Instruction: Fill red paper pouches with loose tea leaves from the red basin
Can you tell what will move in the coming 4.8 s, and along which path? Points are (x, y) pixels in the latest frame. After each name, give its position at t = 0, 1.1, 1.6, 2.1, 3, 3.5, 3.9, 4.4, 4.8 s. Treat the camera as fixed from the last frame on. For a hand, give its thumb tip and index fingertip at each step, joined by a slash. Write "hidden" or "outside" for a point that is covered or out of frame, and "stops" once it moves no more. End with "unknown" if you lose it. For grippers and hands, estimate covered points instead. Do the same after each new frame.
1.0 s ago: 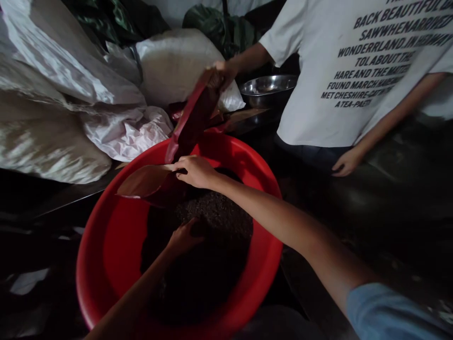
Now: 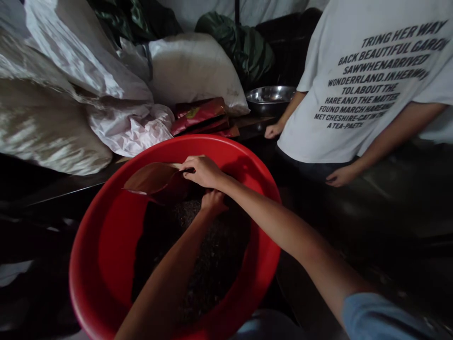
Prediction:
red paper pouch: (159, 183) (167, 187) (173, 185) (161, 177) (164, 185) (162, 194) (159, 182) (165, 187) (173, 187)
handful of dark tea leaves: hidden hidden hidden hidden (197, 223) (147, 176) (168, 204) (189, 233) (204, 252)
left hand: (227, 207)/(227, 193) (161, 180)/(174, 174) (165, 177)/(178, 173) (139, 178)/(146, 174) (141, 187)/(141, 176) (148, 195)/(143, 161) (147, 189)/(141, 161) (152, 193)/(142, 164) (165, 197)/(154, 167)
right hand: (182, 172)/(177, 171) (182, 173)/(176, 174) (187, 171)/(180, 172) (216, 152)/(211, 151) (194, 238)/(188, 222) (145, 181)/(128, 174) (183, 183)/(189, 187) (194, 259)/(198, 229) (207, 262)/(195, 248)

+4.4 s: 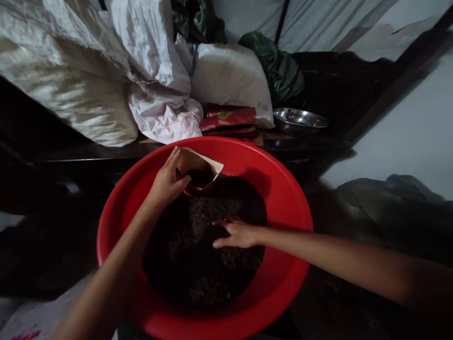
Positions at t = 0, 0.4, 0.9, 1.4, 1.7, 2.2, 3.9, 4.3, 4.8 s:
red paper pouch: (199, 174) (206, 176) (203, 187) (205, 196) (207, 195) (207, 195) (210, 191) stops
handful of dark tea leaves: (209, 223) (215, 246) (213, 174) hidden hidden hidden hidden hidden hidden
left hand: (187, 176)/(185, 147) (195, 183)/(195, 153) (197, 190)/(201, 162) outside/(120, 305) outside/(153, 305) (156, 331)/(168, 327) unknown
right hand: (211, 248)/(213, 223) (218, 256)/(207, 240) (205, 187)/(200, 170) (202, 179)/(203, 183) (209, 181)/(216, 186) (211, 179)/(221, 186) (212, 175)/(209, 178) (214, 175)/(211, 178) (215, 174)/(213, 179)

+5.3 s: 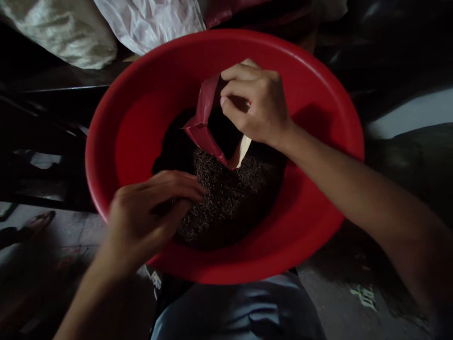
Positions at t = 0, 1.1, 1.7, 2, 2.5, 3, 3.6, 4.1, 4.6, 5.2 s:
red paper pouch: (216, 125) (215, 128) (214, 122) (185, 96) (208, 110) (193, 88) (190, 83) (182, 90) (189, 87) (189, 80)
handful of dark tea leaves: hidden hidden (276, 105) (191, 75) hidden hidden (230, 186) outside (204, 140) (203, 190)
right hand: (222, 101)/(219, 108) (237, 170)/(241, 151) (261, 140)/(243, 124) (197, 102)/(176, 66) (249, 88)/(247, 108) (258, 41)/(244, 62) (226, 200)/(223, 183) outside (205, 13)/(200, 59) (194, 198)/(194, 192)

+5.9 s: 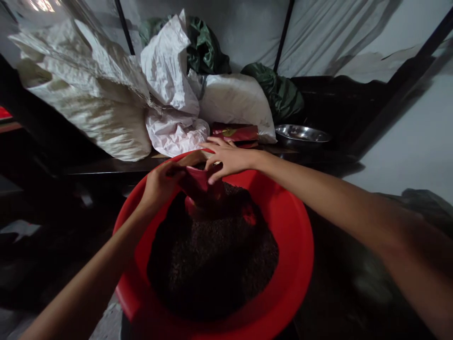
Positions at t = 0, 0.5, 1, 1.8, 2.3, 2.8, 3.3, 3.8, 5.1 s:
red paper pouch: (204, 189) (206, 192) (201, 197) (202, 208) (201, 212) (202, 206) (201, 204) (201, 206) (201, 209)
left hand: (184, 172)/(184, 171) (184, 187)/(187, 188) (184, 190)/(185, 184) (191, 201)/(192, 205) (183, 198)/(186, 203) (167, 203)/(168, 204) (176, 199)/(175, 198) (182, 198)/(179, 202) (179, 200)/(182, 209)
right hand: (208, 177)/(207, 171) (225, 188)/(227, 189) (213, 196)/(210, 180) (210, 195)/(209, 203) (193, 199)/(190, 202) (207, 193)/(207, 191) (208, 193)/(209, 190) (197, 194)/(195, 193) (210, 194)/(209, 198)

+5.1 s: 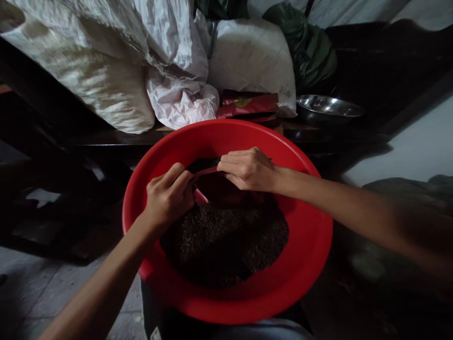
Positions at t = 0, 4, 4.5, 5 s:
red paper pouch: (248, 105) (248, 105) (251, 97) (257, 80)
right hand: (224, 171)/(222, 175) (274, 114)/(278, 113) unknown

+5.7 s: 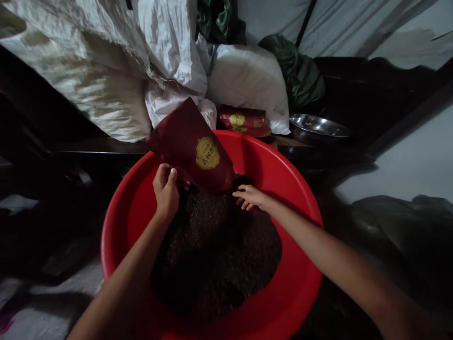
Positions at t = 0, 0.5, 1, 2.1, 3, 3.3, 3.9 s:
red paper pouch: (194, 148) (231, 175) (227, 178) (210, 195) (207, 205) (199, 206) (209, 205)
handful of dark tea leaves: hidden hidden hidden hidden (228, 257) (211, 199) hidden
left hand: (180, 168)/(175, 172) (216, 202)/(210, 188) (193, 187)/(200, 181) (176, 207)/(176, 189) (182, 220)/(185, 186) (190, 221)/(187, 184) (188, 221)/(186, 183)
right hand: (232, 192)/(234, 188) (238, 174)/(238, 162) (248, 169)/(242, 164) (210, 243)/(209, 216) (220, 271)/(210, 258) (206, 214)/(190, 197) (251, 200)/(249, 201)

